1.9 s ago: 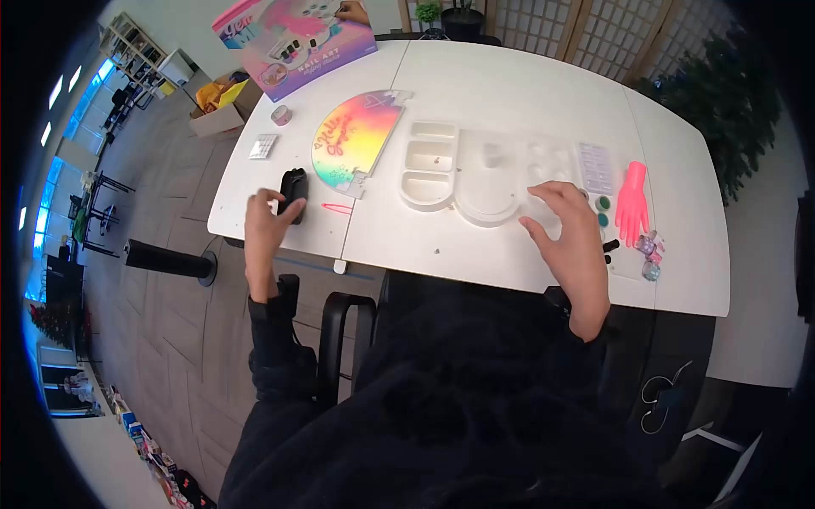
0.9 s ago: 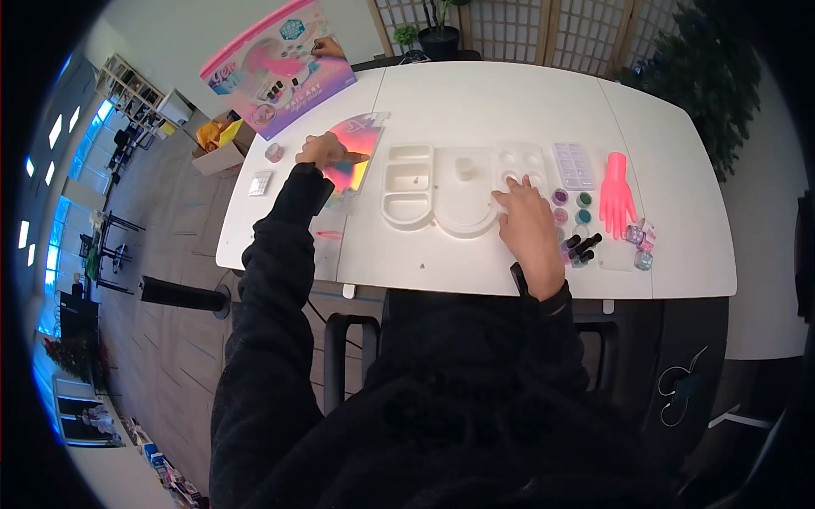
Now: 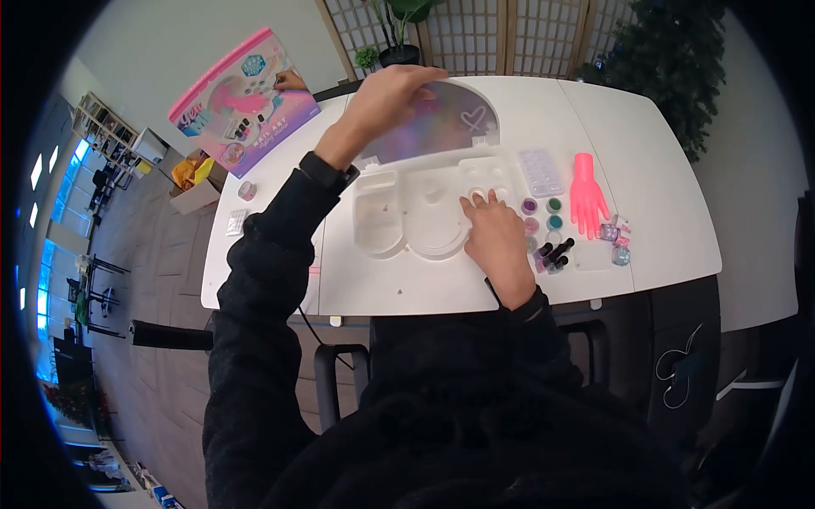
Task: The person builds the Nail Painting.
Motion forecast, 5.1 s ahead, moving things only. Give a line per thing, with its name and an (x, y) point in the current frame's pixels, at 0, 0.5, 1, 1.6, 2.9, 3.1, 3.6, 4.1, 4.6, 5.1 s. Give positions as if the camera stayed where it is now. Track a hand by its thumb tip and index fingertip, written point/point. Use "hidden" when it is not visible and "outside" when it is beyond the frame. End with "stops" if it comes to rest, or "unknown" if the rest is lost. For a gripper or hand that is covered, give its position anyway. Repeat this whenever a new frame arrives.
holographic semicircular lid: (433, 123) (433, 135) (431, 144) (436, 146) (426, 139) stops
pink mannequin hand: (587, 195) (587, 195) (587, 195) (587, 195) (582, 187) (582, 192) (527, 179) (430, 189) stops
left hand: (431, 94)/(440, 71) (441, 114)/(457, 95) (442, 120)/(464, 108) (440, 122)/(460, 112) (442, 146)/(455, 104) (442, 162)/(457, 117) (487, 198)/(455, 130) (420, 174)/(401, 147) (423, 176)/(416, 158) (436, 202)/(432, 171)
right hand: (481, 225)/(464, 195) (476, 230)/(465, 198) (480, 225)/(468, 195) (478, 230)/(471, 199) (588, 215)/(606, 208) (593, 221)/(612, 209) (557, 221)/(577, 203) (453, 211)/(464, 186) (450, 216)/(446, 193) (465, 225)/(450, 193)

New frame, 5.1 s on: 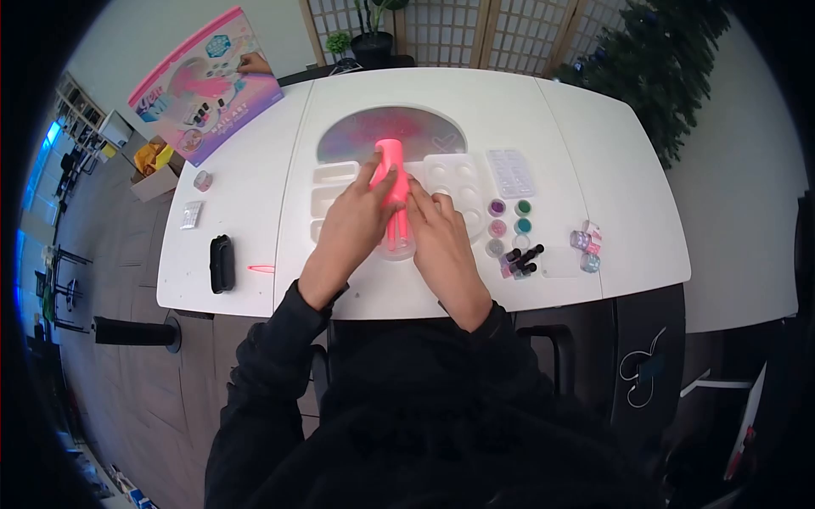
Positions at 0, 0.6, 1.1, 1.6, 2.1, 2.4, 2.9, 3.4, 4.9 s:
clear case of false nails: (511, 173) (511, 173) (511, 173) (511, 173) (511, 173) (538, 194) (543, 190) (557, 183) (332, 164)
left hand: (399, 201)/(396, 167) (392, 205)/(390, 174) (366, 202)/(379, 177) (397, 188)/(412, 170) (396, 191)/(412, 173) (387, 191)/(405, 175) unknown
right hand: (428, 227)/(414, 191) (426, 229)/(411, 190) (441, 231)/(427, 194) (564, 209)/(562, 186) (537, 218)/(521, 194) (540, 200)/(540, 172) (528, 211)/(537, 173) (544, 211)/(581, 158) (413, 260)/(394, 227)

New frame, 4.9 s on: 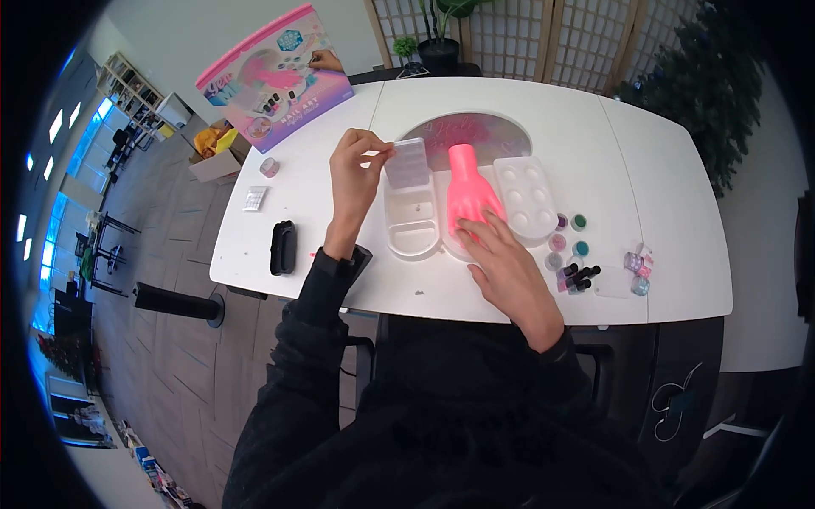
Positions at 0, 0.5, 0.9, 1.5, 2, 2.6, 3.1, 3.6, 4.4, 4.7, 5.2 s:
left hand: (390, 148)/(390, 143) (399, 167)/(416, 161) (437, 199)/(456, 199) (456, 199)/(475, 195) (458, 191)/(472, 189) (460, 183)/(473, 183) (431, 198)/(442, 199) (439, 202)/(450, 201) (446, 199)/(458, 200) (441, 205)/(452, 200) (438, 209)/(451, 207)
right hand: (476, 264)/(462, 231) (487, 257)/(476, 231) (597, 243)/(598, 221) (632, 245)/(635, 228) (615, 227)/(612, 210) (613, 208)/(615, 193) (610, 223)/(615, 210) (615, 230)/(618, 212) (630, 260)/(635, 239) (643, 268)/(651, 251) (634, 265)/(635, 234)

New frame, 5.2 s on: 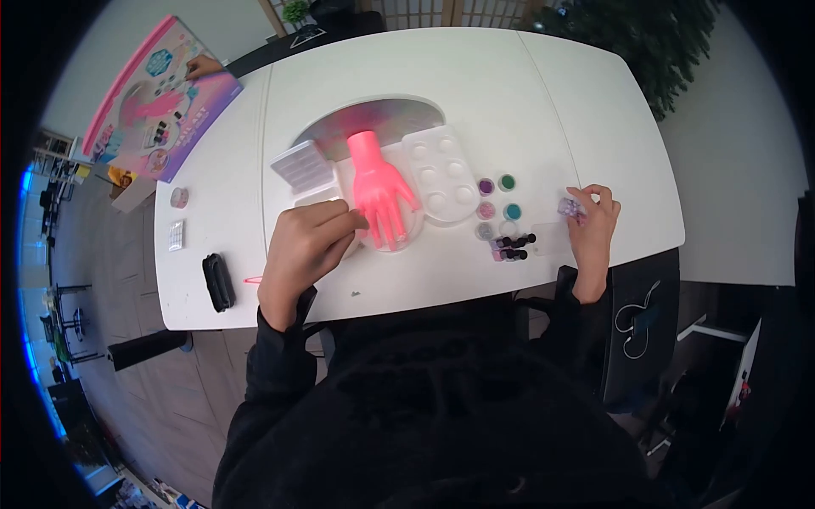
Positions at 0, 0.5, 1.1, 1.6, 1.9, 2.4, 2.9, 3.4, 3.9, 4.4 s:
small jar of purple gems: (569, 206) (570, 206) (553, 205) (396, 257) (403, 247) (459, 284) (439, 274) (431, 265) (426, 272) (420, 271)
purple nail polish bottle: (500, 243) (500, 243) (500, 243) hidden hidden hidden (486, 233) (490, 242) stops
pink nail polish bottle: (502, 255) (502, 255) (502, 255) (502, 255) (502, 255) (502, 255) (502, 255) (514, 282) (526, 262) (518, 263)
left hand: (347, 222)/(359, 219) (268, 232)/(280, 226) (303, 240)/(310, 225) (387, 273)/(397, 251) (378, 249)/(388, 232) (411, 275)/(422, 262) (436, 287)/(438, 275) (431, 275)/(433, 266) (430, 278)/(435, 254) (422, 275)/(436, 235)
right hand: (574, 218)/(572, 187) (571, 214)/(567, 188) (552, 203)/(570, 159) (401, 268)/(396, 181) (428, 244)/(417, 180) (475, 271)/(477, 240) (500, 243)/(509, 226) (516, 294)/(529, 268) (525, 268)/(535, 257) (520, 262)/(540, 244)

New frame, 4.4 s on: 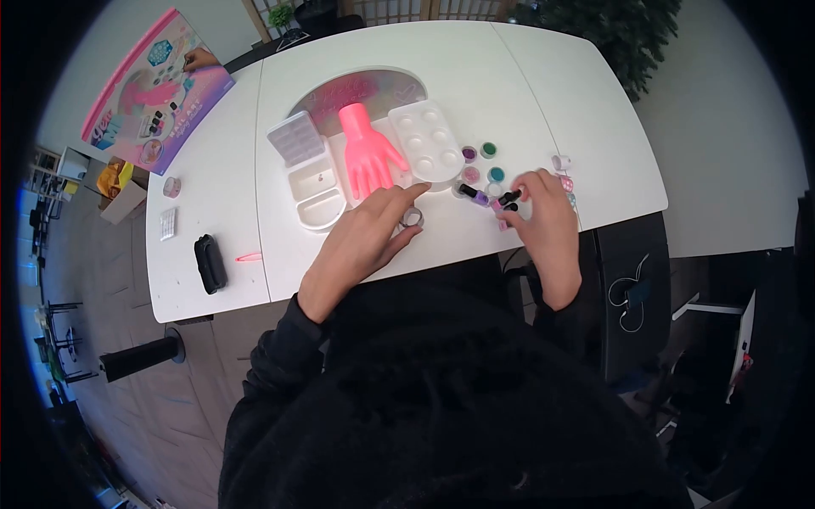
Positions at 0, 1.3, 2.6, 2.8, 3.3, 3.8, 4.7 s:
small jar of purple gems: (411, 218) (382, 200) (305, 180) stops
small jar of white beads: (560, 163) (560, 163) (554, 150) (544, 147) (420, 191) (368, 199) (320, 169)
left hand: (413, 227)/(425, 183) (381, 210)/(388, 184) (303, 183)/(299, 165) (304, 182)/(301, 168) (289, 183)/(286, 173) (364, 211)/(364, 172) (319, 176)/(315, 158)
right hand: (508, 216)/(525, 194) (489, 201)/(486, 194) (549, 155)/(556, 141) (538, 152)/(546, 133) (417, 204)/(411, 177) (368, 209)/(361, 162) (375, 198)/(372, 181)

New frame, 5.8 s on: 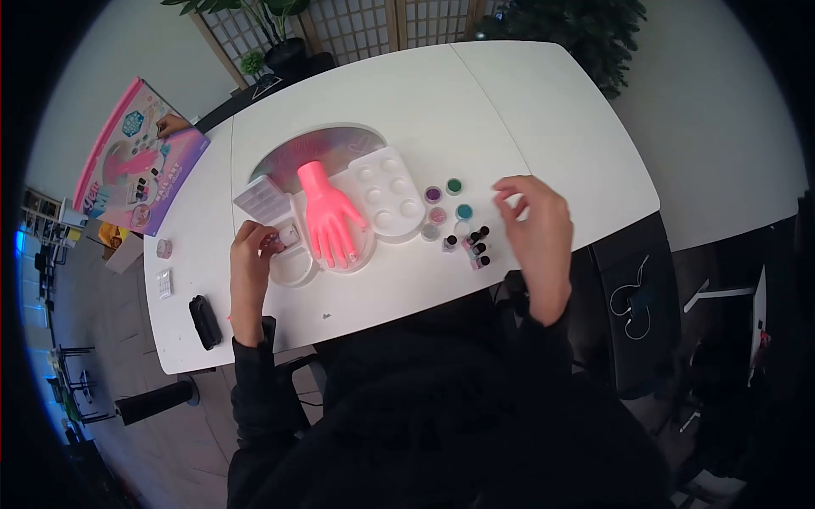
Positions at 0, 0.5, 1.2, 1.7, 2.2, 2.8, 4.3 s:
small jar of pink gems: hidden (536, 201) (439, 199) (296, 248) (260, 242) (273, 246) (259, 245)
small jar of blue gems: hidden hidden (460, 206) (362, 254) (350, 252) hidden hidden
left hand: (275, 244)/(275, 228) (264, 240)/(269, 227) (334, 248)/(336, 220) (301, 242)/(294, 210) (261, 250)/(258, 222) (271, 249)/(272, 235) (269, 238)/(263, 229)
right hand: (497, 202)/(502, 188) (533, 208)/(553, 201) (455, 207)/(452, 180) (365, 258)/(346, 234) (362, 256)/(343, 240) (369, 245)/(360, 226) (718, 199)/(720, 200)

